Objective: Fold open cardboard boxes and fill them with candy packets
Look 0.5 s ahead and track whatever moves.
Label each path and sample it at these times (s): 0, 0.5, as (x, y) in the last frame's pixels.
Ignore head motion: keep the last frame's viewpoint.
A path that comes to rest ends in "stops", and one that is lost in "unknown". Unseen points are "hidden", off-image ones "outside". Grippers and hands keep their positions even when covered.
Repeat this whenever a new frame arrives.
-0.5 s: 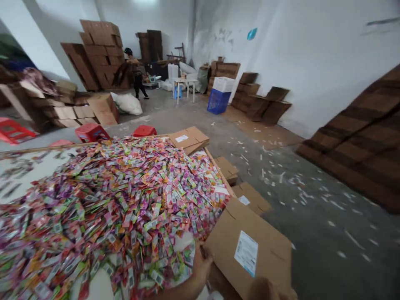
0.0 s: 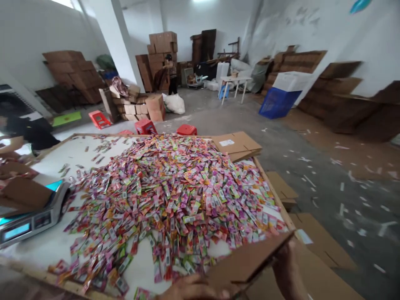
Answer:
brown cardboard box with white label: (245, 265) (185, 261)

